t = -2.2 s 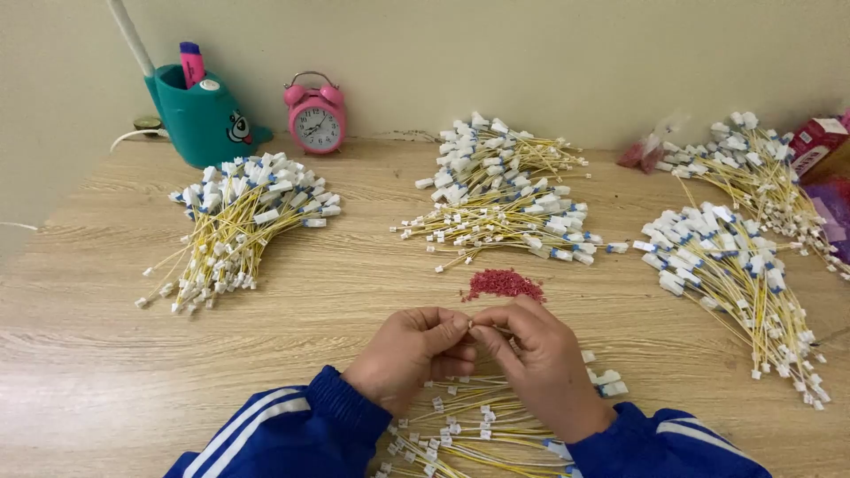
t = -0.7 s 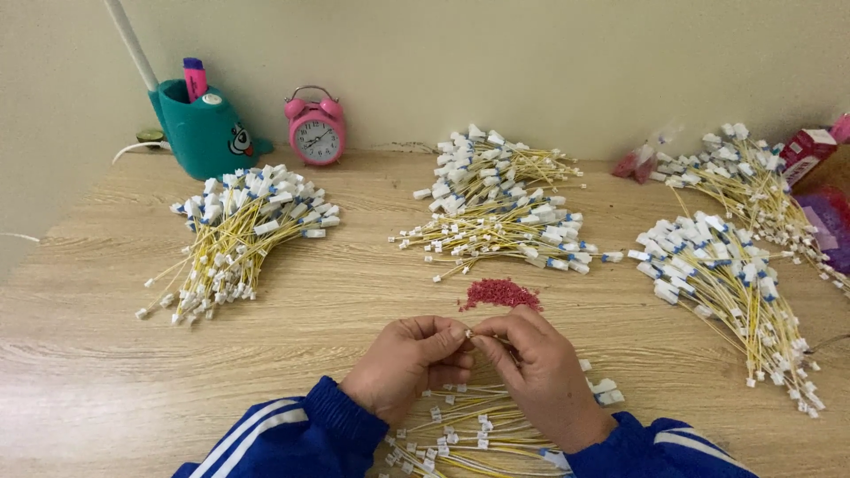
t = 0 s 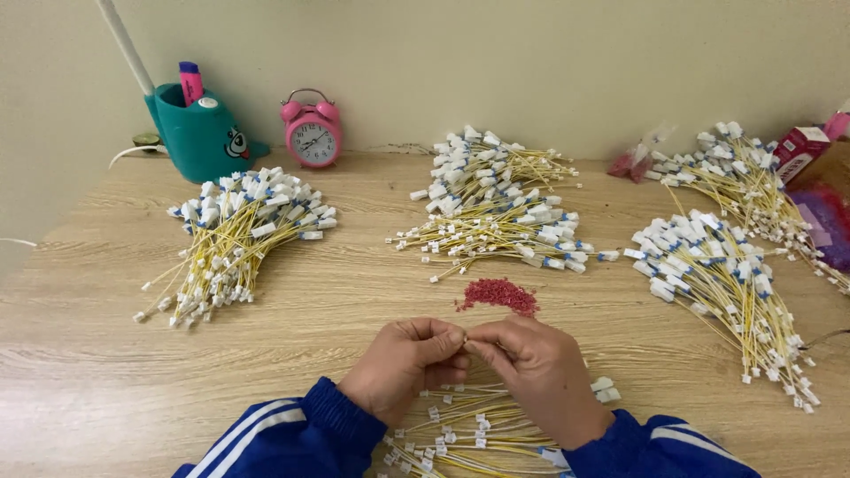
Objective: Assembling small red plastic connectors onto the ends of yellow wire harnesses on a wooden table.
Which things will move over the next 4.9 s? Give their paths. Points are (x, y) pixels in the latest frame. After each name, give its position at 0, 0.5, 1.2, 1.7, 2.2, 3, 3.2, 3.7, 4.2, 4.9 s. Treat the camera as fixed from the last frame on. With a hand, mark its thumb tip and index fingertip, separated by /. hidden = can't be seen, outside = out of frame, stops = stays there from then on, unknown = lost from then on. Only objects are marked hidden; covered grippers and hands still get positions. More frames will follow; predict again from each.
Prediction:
yellow wire harness with white plugs: (515, 356) (512, 350) (498, 375) stops
yellow wire harness with white plugs: hidden hidden hidden (480, 255) (496, 227) (496, 262) (499, 291) (506, 309) (504, 320) (500, 332)
left hand: (462, 336)/(463, 344) (462, 338)/(464, 347) (457, 363)/(450, 360) (455, 341)/(456, 343) (448, 339)/(452, 339) (439, 315)/(436, 293) (436, 312)/(427, 289) (432, 310)/(443, 301) (447, 321)/(446, 335) (450, 326)/(449, 340)
right hand: (472, 347)/(465, 336) (478, 344)/(475, 351) (559, 292)/(551, 286) (509, 250)/(525, 243) (530, 201)/(527, 195) (560, 272)/(558, 265) (555, 292)/(552, 286) (564, 314)/(558, 305) (564, 311)/(554, 323) (545, 327)/(550, 333)

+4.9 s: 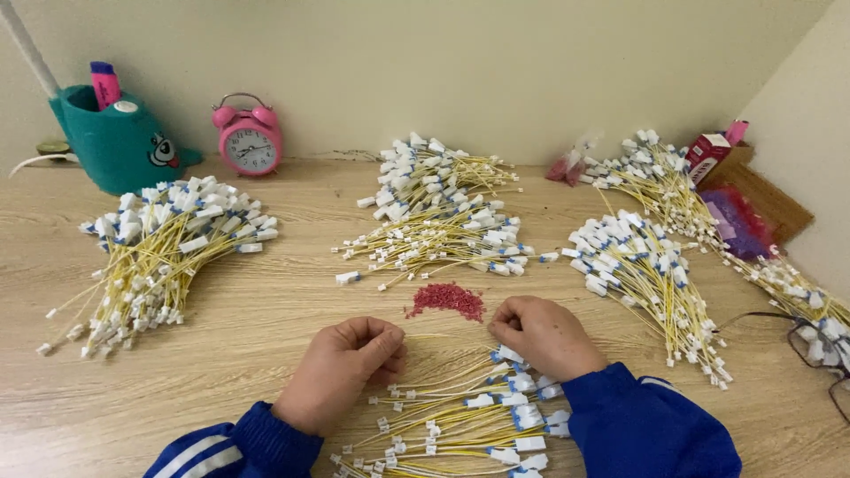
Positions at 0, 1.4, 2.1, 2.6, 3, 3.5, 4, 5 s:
left hand: (399, 334)/(399, 348) (395, 334)/(391, 342) (401, 340)/(391, 345) (403, 341)/(390, 347) (402, 336)/(398, 330) (403, 332)/(398, 339) (398, 327)/(390, 323) (400, 333)/(394, 324)
right hand: (493, 327)/(498, 333) (496, 317)/(495, 308) (490, 315)/(496, 323) (504, 307)/(496, 302) (465, 324)/(459, 329) (428, 337)/(423, 335) (413, 336)/(406, 322) (407, 345)/(402, 342)

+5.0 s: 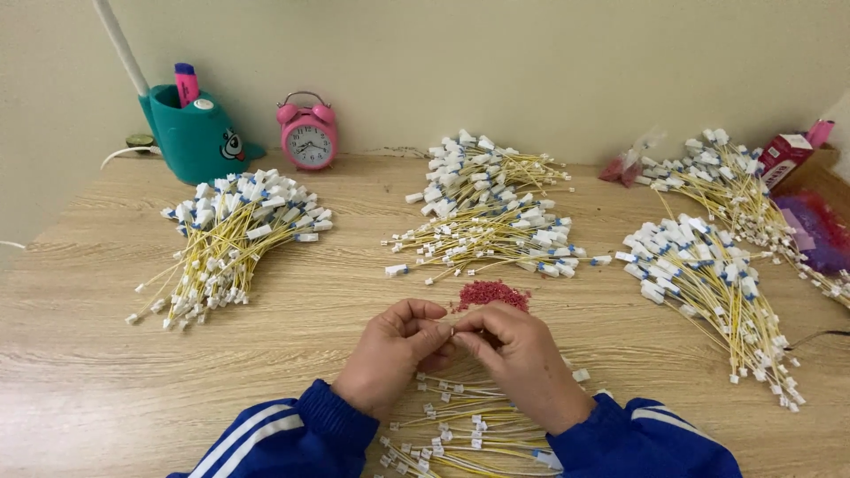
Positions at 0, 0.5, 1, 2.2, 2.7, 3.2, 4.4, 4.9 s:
yellow wire harness with white plugs: (494, 339) (494, 343) (497, 344) (487, 379) (487, 379) (487, 379) (487, 379) hidden
yellow wire harness with white plugs: hidden hidden hidden (491, 255) (488, 318) (500, 333) (502, 339) (485, 339)
left hand: (447, 326)/(442, 318) (447, 331)/(442, 316) (451, 332)/(450, 320) (453, 331)/(460, 314) (451, 329)/(458, 324) stops
right hand: (456, 338)/(451, 334) (455, 342)/(449, 337) (462, 339)/(455, 341) (525, 249)/(526, 251) (511, 323)/(509, 319) (545, 291)/(540, 289) (540, 271)/(544, 279) (451, 316)/(460, 329)

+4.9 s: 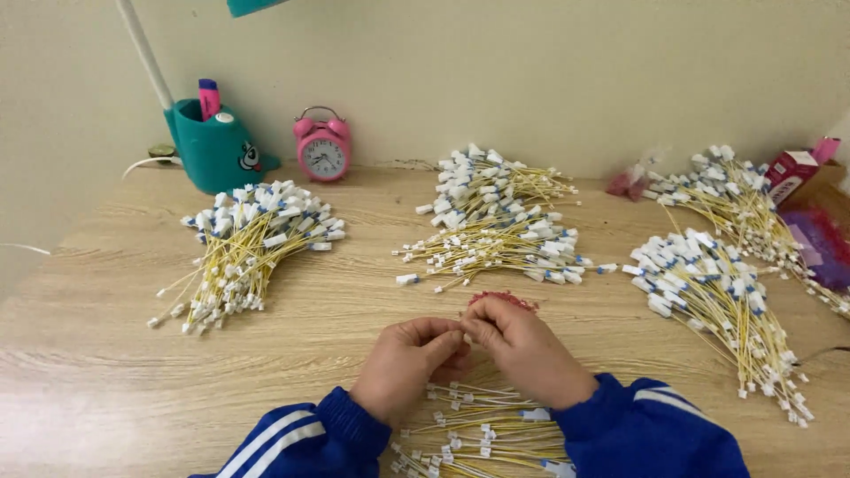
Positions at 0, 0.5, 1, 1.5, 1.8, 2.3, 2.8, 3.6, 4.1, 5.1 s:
yellow wire harness with white plugs: (494, 348) (506, 347) (504, 347) (507, 342) (505, 342) (502, 345) (501, 346) (504, 344) (500, 378) (500, 378)
left hand: (462, 337)/(469, 336) (458, 329)/(467, 337) (456, 332)/(465, 333) (454, 328)/(458, 326) (454, 324)/(460, 334) (450, 326)/(460, 332) (450, 326)/(457, 334) (454, 329)/(459, 335) (467, 358)/(468, 351) (446, 324)/(445, 303)
right hand: (462, 324)/(470, 337) (461, 321)/(465, 326) (463, 326)/(457, 322) (472, 325)/(466, 317) (471, 335)/(466, 324) (466, 337)/(461, 325) (463, 337)/(459, 327) (466, 334)/(459, 332) (560, 272)/(553, 269) (547, 299)/(541, 299)

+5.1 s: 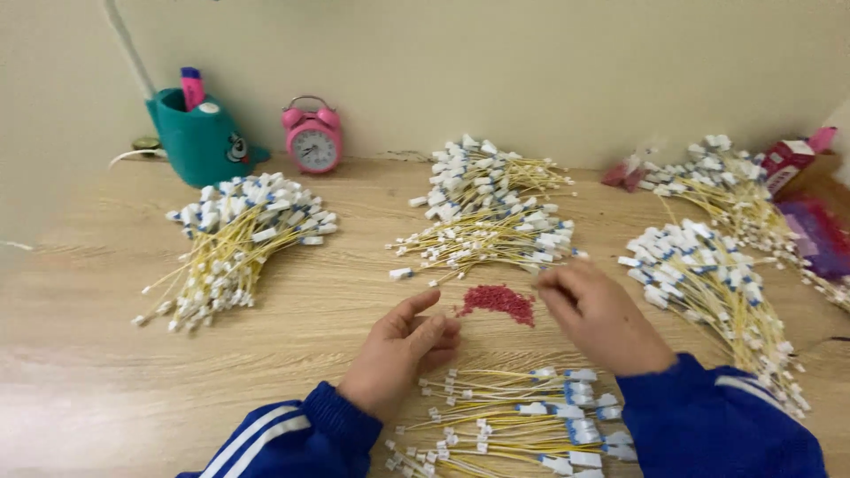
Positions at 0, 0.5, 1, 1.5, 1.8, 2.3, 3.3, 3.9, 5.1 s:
yellow wire harness with white plugs: (505, 281) (497, 313) (500, 322) (500, 318) (496, 333) (489, 340) (497, 342) stops
left hand: (439, 319)/(438, 296) (439, 320)/(444, 309) (444, 322)/(446, 318) (442, 323)/(446, 318) (444, 333)/(447, 320) (450, 332)/(442, 324) stops
right hand: (541, 292)/(535, 292) (531, 325)/(523, 320) (534, 329)/(526, 327) (534, 326)/(529, 326) (522, 353)/(527, 348) (457, 301)/(462, 309) (482, 328)/(491, 326) (463, 339)/(468, 334) (452, 346)/(457, 340)

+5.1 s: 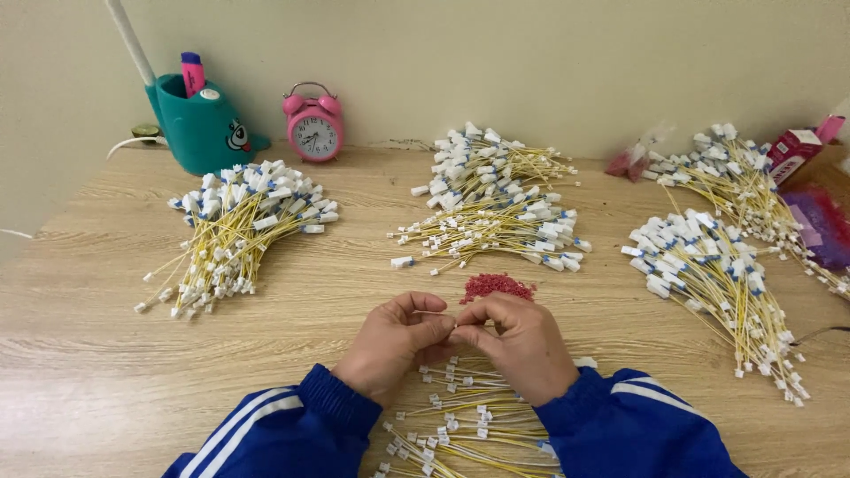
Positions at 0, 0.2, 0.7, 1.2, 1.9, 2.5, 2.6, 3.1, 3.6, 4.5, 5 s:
yellow wire harness with white plugs: (499, 333) (498, 331) (501, 330) (504, 334) (501, 331) (501, 333) (500, 332) (502, 333) (500, 334) (500, 357) (494, 372)
left hand: (450, 322)/(438, 309) (449, 320)/(436, 306) (449, 319)/(446, 308) (459, 325)/(459, 335) (451, 315)/(452, 324) (453, 319)/(454, 331) (454, 320)/(453, 332) (456, 321)/(453, 335) (448, 313)/(445, 306) (457, 355)/(458, 353) (476, 404)/(473, 413)
right hand: (452, 333)/(457, 327) (452, 333)/(459, 328) (459, 328)/(463, 324) (460, 334)/(464, 330) (466, 325)/(458, 311) (463, 328)/(453, 313) (464, 329)/(455, 316) (463, 328)/(457, 319) (464, 327)/(459, 316) (481, 307)/(476, 305) (446, 307)/(444, 305)

